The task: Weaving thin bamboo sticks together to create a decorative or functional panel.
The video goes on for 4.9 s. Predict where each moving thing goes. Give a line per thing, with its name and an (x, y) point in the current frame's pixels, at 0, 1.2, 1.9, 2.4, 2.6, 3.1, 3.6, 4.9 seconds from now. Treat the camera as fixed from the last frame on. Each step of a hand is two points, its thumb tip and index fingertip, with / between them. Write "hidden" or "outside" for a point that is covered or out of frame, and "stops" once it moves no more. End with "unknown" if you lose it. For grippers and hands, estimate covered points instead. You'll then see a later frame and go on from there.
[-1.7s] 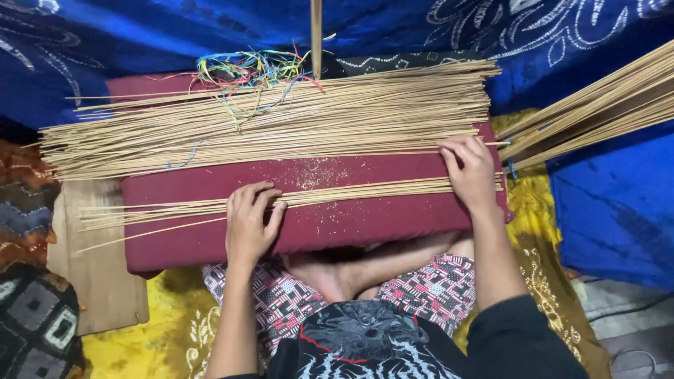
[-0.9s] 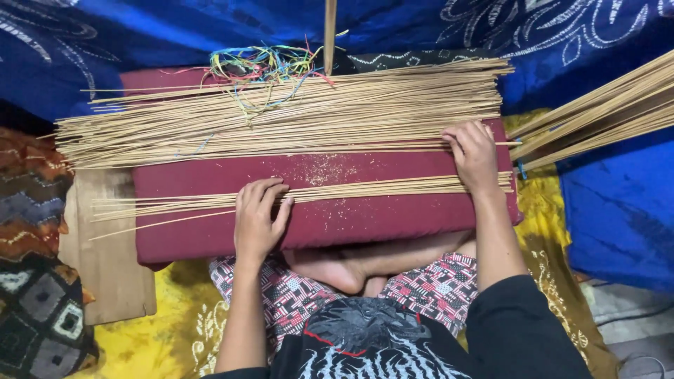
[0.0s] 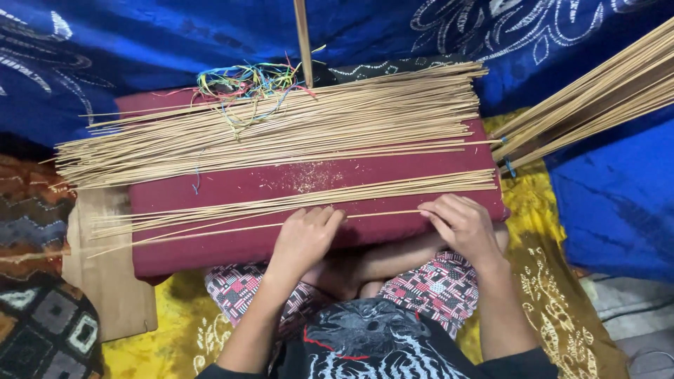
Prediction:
thin bamboo stick: (232, 230) (245, 231) (193, 234) (193, 232) (208, 237) (225, 235) (260, 222) (285, 214)
left hand: (336, 216)/(339, 217) (326, 225)/(321, 223) (371, 231)/(365, 229) (371, 229)/(363, 228) (356, 227)/(349, 227) (357, 224)/(352, 224) (356, 221)/(350, 221) (344, 217)/(338, 217)
right hand: (424, 212)/(423, 210) (425, 211)/(423, 208) (389, 226)/(387, 225) (395, 225)/(390, 222) (412, 221)/(407, 217) (416, 218)/(412, 216) (407, 220)/(405, 219) (428, 207)/(427, 205)

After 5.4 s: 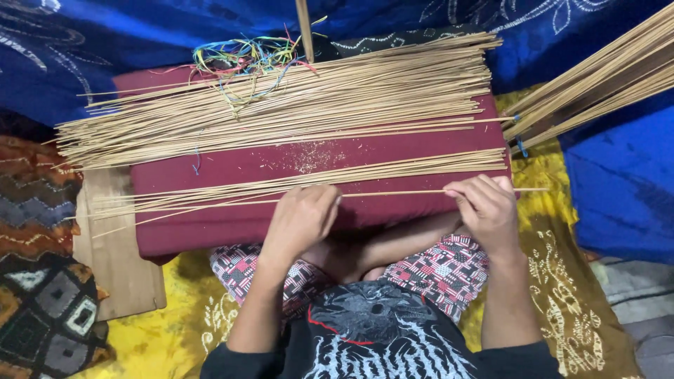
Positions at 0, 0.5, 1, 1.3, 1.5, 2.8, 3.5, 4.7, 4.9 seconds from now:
thin bamboo stick: (305, 197) (324, 197) (337, 196) (331, 195) (329, 197) (321, 202) (318, 210) (424, 185) (436, 190)
left hand: (336, 203)/(331, 201) (317, 204)/(313, 202) (321, 203)/(317, 202) (336, 202)/(333, 201) (319, 204)/(317, 203) (331, 206)/(330, 203) (354, 212)/(354, 209) (293, 202)/(296, 200) (348, 203)/(350, 202)
right hand: (448, 191)/(446, 190) (472, 190)/(469, 191) (478, 189)/(476, 192) (467, 188)/(466, 190) (471, 187)/(469, 189) (433, 192)/(435, 193) (421, 202)/(420, 198) (458, 189)/(457, 187) (404, 193)/(405, 193)

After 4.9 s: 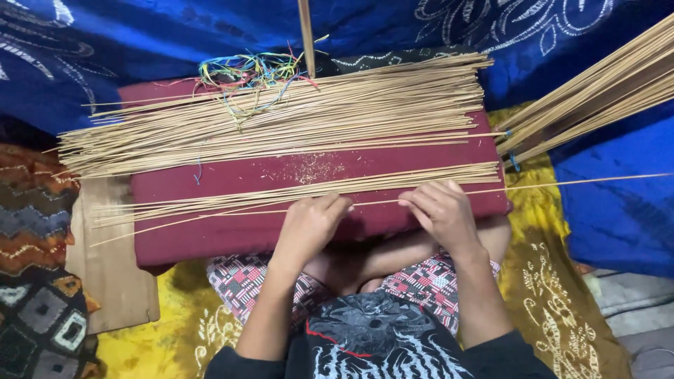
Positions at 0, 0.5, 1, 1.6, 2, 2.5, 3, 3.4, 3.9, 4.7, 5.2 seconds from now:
thin bamboo stick: (432, 197) (446, 186) (414, 186) (275, 202) (246, 203) (260, 207) (257, 216) (262, 203) (327, 192) (293, 192) (293, 192)
left hand: (346, 209)/(348, 208) (292, 198)/(291, 199) (281, 201)/(283, 202) (335, 204)/(344, 198) (335, 200)/(343, 197) (325, 203)/(329, 202) (349, 211)/(352, 211) (345, 207)/(349, 203) (254, 197)/(255, 197) (227, 198)/(228, 206) (224, 197)/(227, 205)
right hand: (401, 200)/(402, 199) (442, 188)/(443, 188) (457, 187)/(458, 187) (406, 200)/(405, 196) (411, 197)/(409, 195) (422, 196)/(417, 195) (407, 203)/(404, 201) (421, 203)/(419, 198) (479, 183)/(474, 184) (419, 136)/(421, 131) (427, 123)/(430, 119)

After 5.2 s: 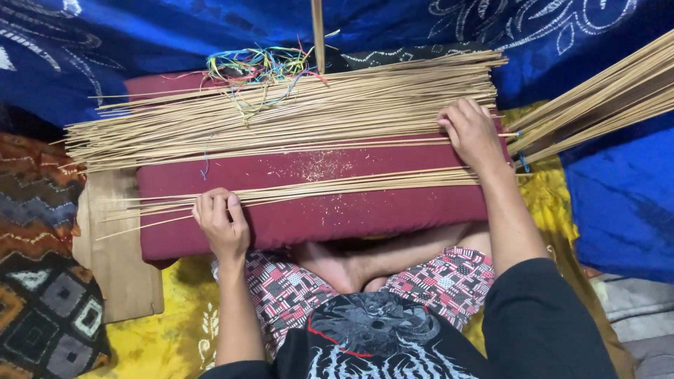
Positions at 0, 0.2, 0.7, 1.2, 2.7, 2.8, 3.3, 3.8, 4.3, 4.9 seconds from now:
thin bamboo stick: hidden (289, 129) (289, 115) (247, 217) (246, 228) (257, 222) (235, 220) (244, 207) (270, 211) (289, 211)
left hand: (232, 194)/(235, 202) (232, 194)/(234, 201) (259, 199)/(263, 201) (365, 217)/(364, 215) (347, 222)/(341, 222) (364, 223)/(356, 222) (368, 218)/(359, 219) (362, 211)/(353, 212) (334, 210)/(331, 209) (329, 214)/(328, 212)
right hand: (439, 122)/(442, 118) (442, 126)/(445, 121) (458, 134)/(457, 133) (420, 213)/(417, 211) (426, 218)/(426, 215) (413, 219)/(414, 216) (416, 213)/(418, 212) (423, 208)/(424, 206) (439, 207)/(440, 206) (435, 207)/(435, 206)

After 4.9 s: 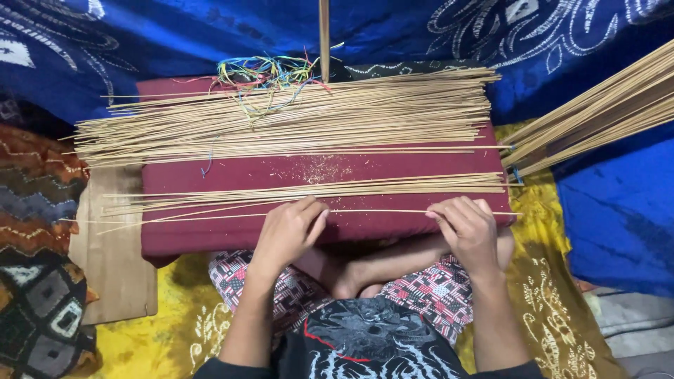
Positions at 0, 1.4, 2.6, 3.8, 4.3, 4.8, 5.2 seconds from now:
left hand: (326, 216)/(325, 214) (339, 215)/(338, 215) (309, 210)/(310, 208) (308, 213)/(309, 211) (317, 212)/(318, 210) (334, 210)/(336, 207) (337, 212)/(338, 211)
right hand: (429, 212)/(430, 211) (424, 214)/(424, 212) (458, 203)/(457, 201) (460, 203)/(456, 202) (452, 204)/(450, 204) (444, 203)/(442, 202) (442, 205)/(440, 205)

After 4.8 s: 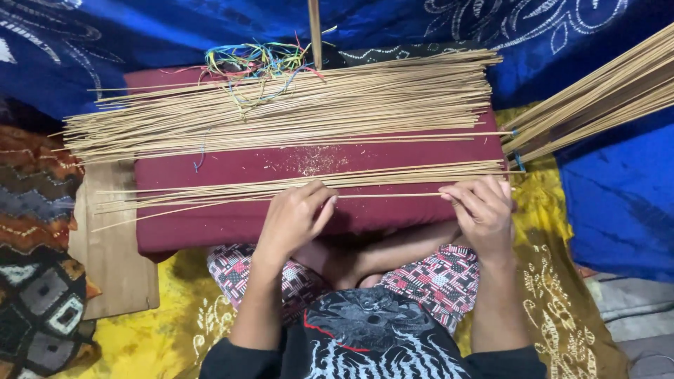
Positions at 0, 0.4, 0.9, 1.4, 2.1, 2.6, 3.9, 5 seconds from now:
thin bamboo stick: (279, 198) (277, 204) (271, 203) (269, 208) (301, 197) (412, 202) (404, 205) (365, 207)
left hand: (332, 202)/(334, 199) (334, 204)/(336, 203) (328, 205)/(331, 204) (347, 208)/(348, 207) (292, 204)/(296, 199) (302, 212)/(304, 210) (301, 210)/(305, 209) (320, 211)/(323, 209)
right hand: (443, 192)/(441, 192) (442, 195)/(439, 195) (437, 195)/(435, 194) (436, 195)/(434, 195) (480, 189)/(476, 190) (445, 202)/(442, 202) (443, 206)/(442, 205) (416, 208)/(417, 208)

